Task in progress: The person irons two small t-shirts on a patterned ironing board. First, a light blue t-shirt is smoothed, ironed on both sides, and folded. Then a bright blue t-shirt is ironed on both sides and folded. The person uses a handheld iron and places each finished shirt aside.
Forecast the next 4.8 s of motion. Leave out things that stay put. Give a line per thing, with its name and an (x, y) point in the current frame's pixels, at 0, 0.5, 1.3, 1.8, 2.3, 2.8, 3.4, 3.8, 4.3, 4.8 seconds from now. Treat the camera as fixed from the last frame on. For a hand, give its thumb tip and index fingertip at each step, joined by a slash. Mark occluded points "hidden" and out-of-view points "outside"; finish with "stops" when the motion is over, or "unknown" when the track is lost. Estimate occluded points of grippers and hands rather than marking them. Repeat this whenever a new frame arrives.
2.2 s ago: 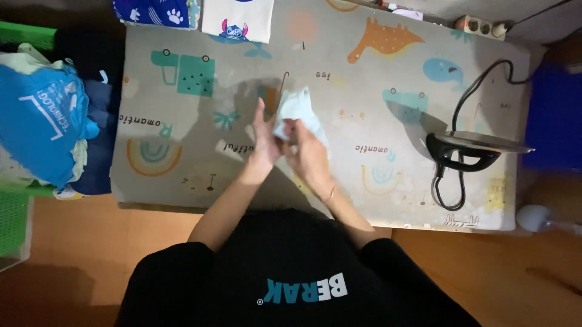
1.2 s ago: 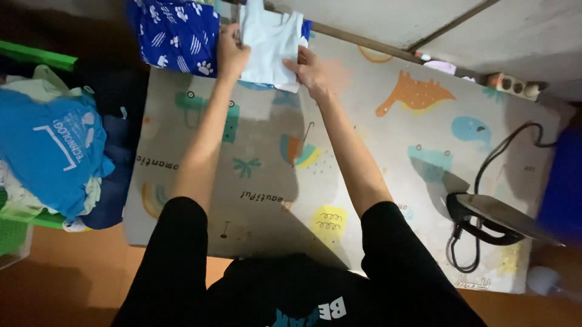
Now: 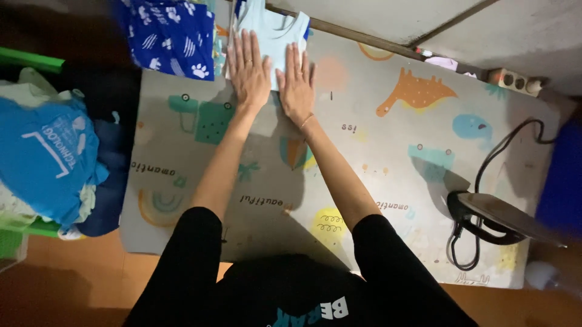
bright blue printed t-shirt: (45, 153) (45, 153) (68, 185) (215, 180) (282, 188) (292, 191) (317, 193) (339, 187) (338, 182) (329, 197)
left hand: (269, 55)/(252, 32) (190, 141)/(181, 129) (131, 217)/(135, 210) (265, 243)/(263, 239) (321, 266)/(323, 256) (328, 266)/(329, 257) (364, 269)/(360, 260) (394, 261)/(382, 248) (287, 232)/(282, 232) (270, 263)/(267, 251)
right hand: (275, 70)/(287, 45) (215, 167)/(205, 150) (121, 196)/(100, 189) (270, 156)/(265, 151) (367, 179)/(359, 169) (379, 204)/(375, 193) (417, 180)/(406, 180) (430, 183)/(420, 174) (392, 248)/(400, 243) (379, 266)/(395, 255)

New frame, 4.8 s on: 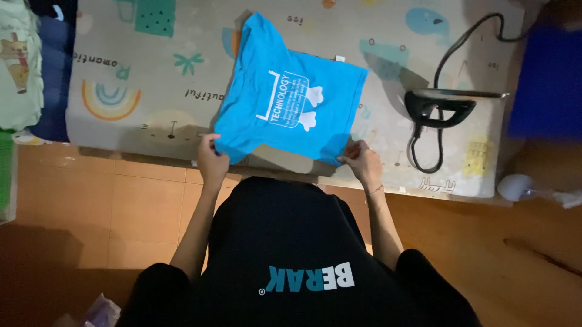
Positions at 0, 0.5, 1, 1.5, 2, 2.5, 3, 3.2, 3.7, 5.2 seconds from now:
bright blue printed t-shirt: (286, 100) (290, 102) (289, 98) (284, 99) (290, 101) (288, 100) (286, 104) (287, 104) (285, 106) (291, 86)
left hand: (222, 150)/(219, 137) (244, 113)/(241, 101) (235, 116)/(226, 107) (223, 87)/(221, 78) (235, 54)/(237, 56) (228, 54)/(231, 52) (263, 16)/(259, 20) (256, 21)/(255, 17) (259, 14)/(251, 22) (239, 148)/(246, 128)
right hand: (336, 160)/(352, 148) (260, 107)/(260, 93) (248, 111)/(249, 86) (259, 76)/(261, 66) (264, 15)/(270, 22) (284, 7)/outside (263, 28)/(274, 24) (272, 35)/(282, 32) (344, 50)/(355, 49) (248, 141)/(249, 133)

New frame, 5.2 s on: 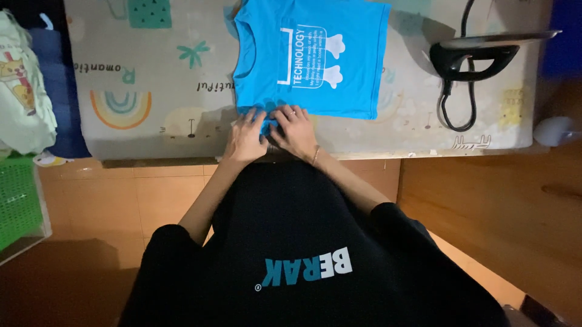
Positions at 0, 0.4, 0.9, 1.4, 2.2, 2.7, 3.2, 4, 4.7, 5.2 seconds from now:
black corded iron: (476, 56) (476, 56) (476, 56) (476, 56) (476, 56) (476, 56) (477, 46) (373, 32) (368, 49) (348, 18)
left hand: (261, 134)/(265, 112) (260, 133)/(264, 113) (265, 133)/(267, 112) (269, 145)/(267, 118) (300, 99)/(290, 71) (352, 110)/(355, 79) (343, 99)/(347, 77) (326, 106)/(315, 68) (324, 113)/(318, 78) (318, 116)/(314, 87)
right hand: (270, 125)/(271, 117) (271, 124)/(275, 117) (277, 130)/(280, 118) (287, 132)/(281, 124) (327, 86)/(341, 61) (392, 89)/(417, 73) (477, 57)/(491, 56) (378, 14)/(398, 18) (369, 34)/(387, 40) (343, 9)/outside

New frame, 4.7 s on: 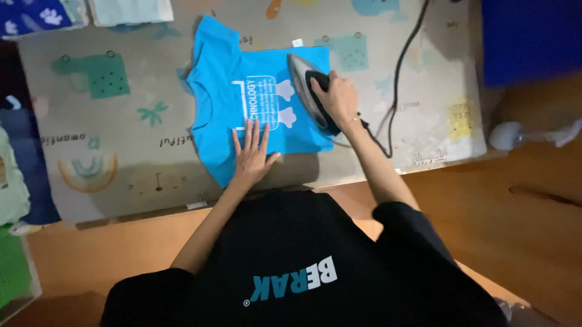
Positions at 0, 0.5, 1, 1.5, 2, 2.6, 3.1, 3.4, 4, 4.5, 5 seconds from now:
black corded iron: (314, 93) (290, 70) (322, 94) (278, 140) (264, 154) (229, 175) (232, 175) (254, 182) (246, 168) (245, 102) (233, 106)
left hand: (281, 155)/(270, 126) (276, 158)/(268, 133) (277, 159)/(268, 133) (242, 173)/(241, 159) (232, 185)/(232, 185) (205, 134)/(193, 134) (204, 135)/(197, 131) (201, 131)/(194, 128) (198, 129)/(195, 127) (193, 128)/(193, 131) (193, 94)/(188, 85)
right hand: (310, 82)/(328, 84) (282, 65)/(297, 53) (318, 79)/(333, 86) (277, 143)/(289, 131) (259, 162)/(267, 145) (224, 189)/(230, 170) (223, 187)/(236, 172) (241, 186)/(256, 172) (235, 175)/(250, 163) (233, 85)/(255, 92) (223, 96)/(248, 95)

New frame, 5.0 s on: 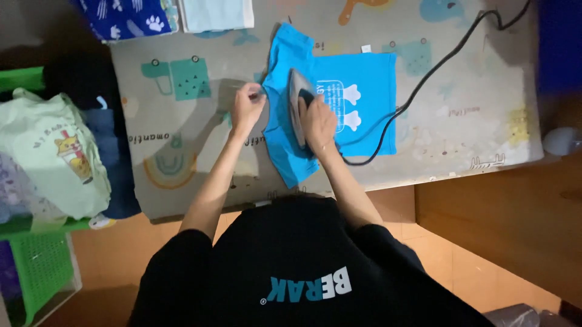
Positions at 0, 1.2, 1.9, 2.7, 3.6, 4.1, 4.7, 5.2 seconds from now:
black corded iron: (304, 109) (296, 100) (292, 94) (307, 56) (364, 122) (398, 95) (473, 89) (460, 105)
left hand: (265, 97)/(261, 88) (272, 69)/(270, 71) (259, 59)/(261, 56) (270, 72)/(264, 80) (326, 118)/(316, 96) (330, 124)/(320, 102) (330, 147)/(323, 125) (319, 179)/(313, 166)
right hand: (298, 99)/(319, 99) (288, 93)/(307, 98) (287, 82)/(306, 86) (301, 46)/(320, 43) (361, 112)/(376, 117) (400, 78)/(412, 85) (488, 96)/(478, 99) (402, 153)/(410, 145)

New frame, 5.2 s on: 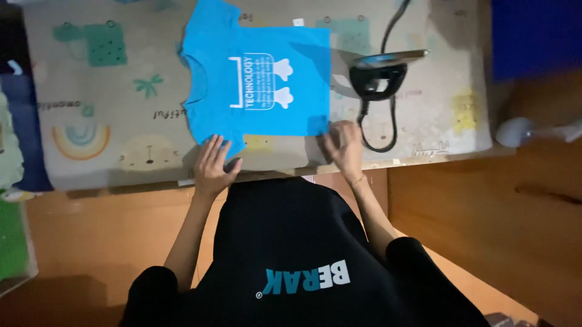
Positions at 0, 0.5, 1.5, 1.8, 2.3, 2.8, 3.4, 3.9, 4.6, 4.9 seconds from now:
bright blue printed t-shirt: (256, 80) (259, 98) (251, 63) (255, 67) (252, 68) (255, 72) (249, 67) stops
black corded iron: (380, 76) (380, 76) (380, 76) (380, 76) (380, 76) (380, 76) (379, 66) (286, 79) (296, 55) (269, 98)
left hand: (240, 157)/(231, 141) (214, 166)/(215, 159) (192, 49)/(170, 41) (202, 99)/(190, 97) (199, 82)/(185, 81) (217, 139)/(203, 134) (273, 135)/(272, 107) (267, 138)/(263, 119) (237, 127)/(219, 106) (223, 145)/(195, 133)
right hand: (328, 132)/(335, 123) (320, 142)/(321, 137) (315, 69)/(323, 53) (320, 97)/(332, 95) (328, 85)/(333, 88) (323, 106)/(339, 111) (378, 78)/(391, 74) (279, 77)/(299, 69) (288, 56)/(310, 50) (264, 104)/(279, 92)

